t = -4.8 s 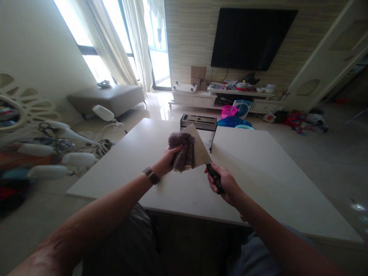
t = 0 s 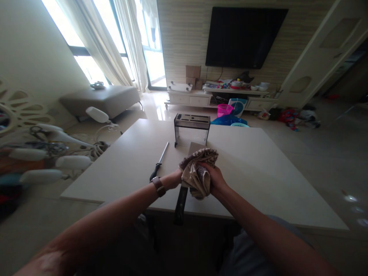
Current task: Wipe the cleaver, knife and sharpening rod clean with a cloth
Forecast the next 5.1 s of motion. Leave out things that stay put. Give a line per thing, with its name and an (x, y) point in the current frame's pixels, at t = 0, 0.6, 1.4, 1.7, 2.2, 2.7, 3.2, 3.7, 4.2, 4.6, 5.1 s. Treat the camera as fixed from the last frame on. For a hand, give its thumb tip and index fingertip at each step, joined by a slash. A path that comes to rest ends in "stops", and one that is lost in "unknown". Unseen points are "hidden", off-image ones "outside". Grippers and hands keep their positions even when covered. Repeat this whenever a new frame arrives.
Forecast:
cleaver with black handle: (190, 178) (203, 160) (199, 156) (200, 156) (199, 161) (188, 171) (187, 167) (183, 139) (200, 145) (201, 148) (199, 149)
folded brown cloth: (199, 171) (212, 158) (207, 159) (207, 159) (217, 153) (220, 154) (215, 154) (230, 144) (211, 156) (210, 156) (204, 160)
left hand: (198, 171)/(198, 169) (191, 164)/(193, 175) (197, 174)/(194, 177) (195, 173)/(193, 173) (196, 176)/(193, 173) (176, 178)/(176, 172) (176, 173)/(168, 174) (175, 155)/(169, 161) (192, 163)/(185, 170) (194, 164)/(189, 172) (195, 166)/(191, 173)
right hand: (199, 162)/(200, 162) (213, 152)/(215, 151) (202, 158)/(202, 156) (203, 157)/(205, 154) (213, 150)/(214, 149) (218, 157)/(217, 153) (212, 159)/(212, 152) (232, 139)/(226, 139) (211, 152)/(206, 153) (205, 156)/(207, 152) (198, 162)/(200, 158)

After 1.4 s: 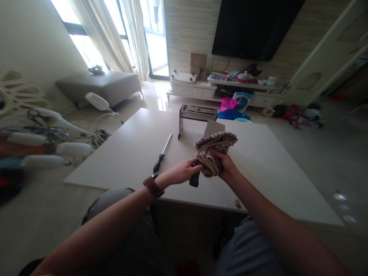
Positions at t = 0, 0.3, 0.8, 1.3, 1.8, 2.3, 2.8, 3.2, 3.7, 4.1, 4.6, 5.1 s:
cleaver with black handle: (207, 149) (208, 149) (206, 153) (195, 163) (194, 159) (192, 130) (210, 137) (211, 140) (209, 141) (209, 141) (209, 149) (214, 157)
folded brown cloth: (214, 152) (215, 152) (225, 146) (229, 147) (223, 147) (241, 138) (221, 149) (218, 149) (213, 152) (219, 148) (226, 146) (244, 138)
left hand: (205, 167)/(201, 169) (203, 166)/(200, 165) (203, 169)/(200, 165) (183, 170)/(182, 164) (182, 165)/(174, 165) (183, 146)/(177, 152) (201, 155)/(192, 162) (203, 156)/(197, 164) (203, 159)/(198, 165) (201, 154)/(195, 162) (202, 158)/(194, 167) (206, 163)/(196, 169)
right hand: (209, 151)/(209, 149) (210, 150)/(213, 147) (221, 143)/(221, 142) (228, 150)/(225, 146) (220, 152)/(220, 145) (244, 133)/(236, 132) (222, 145)/(215, 145) (214, 148)/(215, 145) (207, 154)/(208, 150) (214, 150)/(216, 145) (221, 145)/(221, 142) (235, 138)/(235, 135)

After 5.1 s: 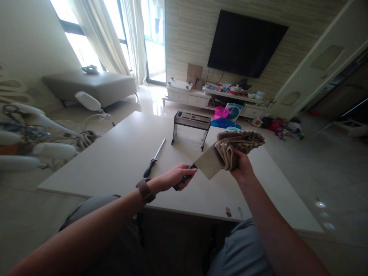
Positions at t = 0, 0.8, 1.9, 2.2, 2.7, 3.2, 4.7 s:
cleaver with black handle: (207, 164) (203, 156) (200, 163) (190, 167) (188, 173) (187, 167) (190, 158)
folded brown cloth: (236, 147) (212, 158) (231, 149) (225, 153) (216, 156) (224, 155) hidden
left hand: (199, 170)/(190, 177) (196, 166)/(187, 175) (195, 169)/(183, 174) (180, 167)/(163, 172) (179, 173)/(165, 176) (176, 167)/(163, 171) (177, 162)/(163, 167)
right hand: (228, 147)/(227, 143) (207, 157)/(208, 154) (225, 147)/(226, 144) (221, 154)/(221, 149) (213, 165)/(213, 155) (223, 162)/(221, 154) unknown

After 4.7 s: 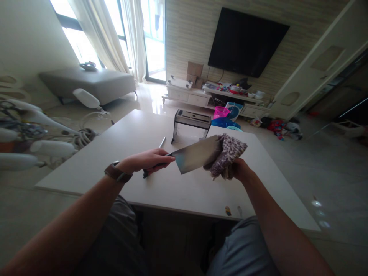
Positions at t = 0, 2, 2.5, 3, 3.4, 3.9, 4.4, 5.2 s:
cleaver with black handle: (191, 157) (186, 170) (187, 169) (186, 166) (189, 150) (192, 128) (207, 148) (208, 151)
folded brown cloth: hidden (216, 160) (216, 159) (214, 160) (236, 147) (222, 150) (211, 159) (210, 158)
left hand: (178, 161)/(163, 166) (178, 170)/(164, 174) (178, 169)/(164, 172) (179, 167)/(166, 171) (173, 149)/(166, 161) (184, 150)/(179, 151) (198, 172)/(197, 166) (205, 180)/(198, 184)

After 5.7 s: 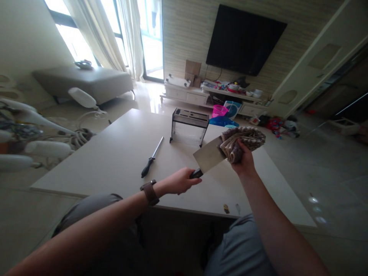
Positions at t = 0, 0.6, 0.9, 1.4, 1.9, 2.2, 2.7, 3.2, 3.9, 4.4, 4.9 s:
cleaver with black handle: (207, 159) (209, 157) (208, 161) (201, 150) (205, 159) (205, 163) (206, 159) (190, 157) (190, 150) (190, 125) (198, 135)
folded brown cloth: (239, 143) (210, 156) (234, 145) (205, 156) (221, 150) (230, 147) (209, 156) (220, 152) (217, 152) (233, 145) (220, 150)
left hand: (204, 181)/(194, 184) (205, 180)/(199, 184) (205, 182)/(197, 185) (201, 177)/(193, 182) (206, 181)/(198, 182) (202, 184)/(196, 186) (203, 183)/(197, 184) (175, 173)/(172, 174) (174, 156)/(175, 155) (175, 143)/(175, 150) (186, 152)/(185, 162)
right hand: (236, 139)/(233, 137) (206, 154)/(208, 150) (229, 142)/(228, 139) (205, 154)/(204, 151) unknown

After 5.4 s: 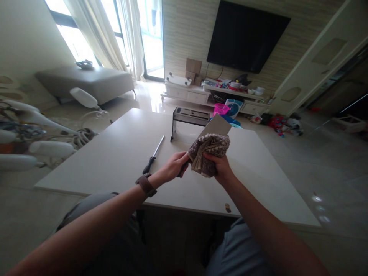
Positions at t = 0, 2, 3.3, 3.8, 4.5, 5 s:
cleaver with black handle: (204, 141) (188, 131) (195, 137) (193, 137) (202, 140) (226, 109)
folded brown cloth: (208, 153) (217, 163) stops
left hand: (192, 153)/(189, 164) (177, 146)/(176, 155) (182, 151)/(180, 159) (183, 155)/(179, 159) (195, 176)/(191, 173) (194, 187)/(197, 181)
right hand: (203, 154)/(206, 148) (234, 153)/(229, 158) (208, 173)/(209, 166) (201, 163)/(202, 162) (187, 164)/(182, 162) (228, 131)/(233, 130)

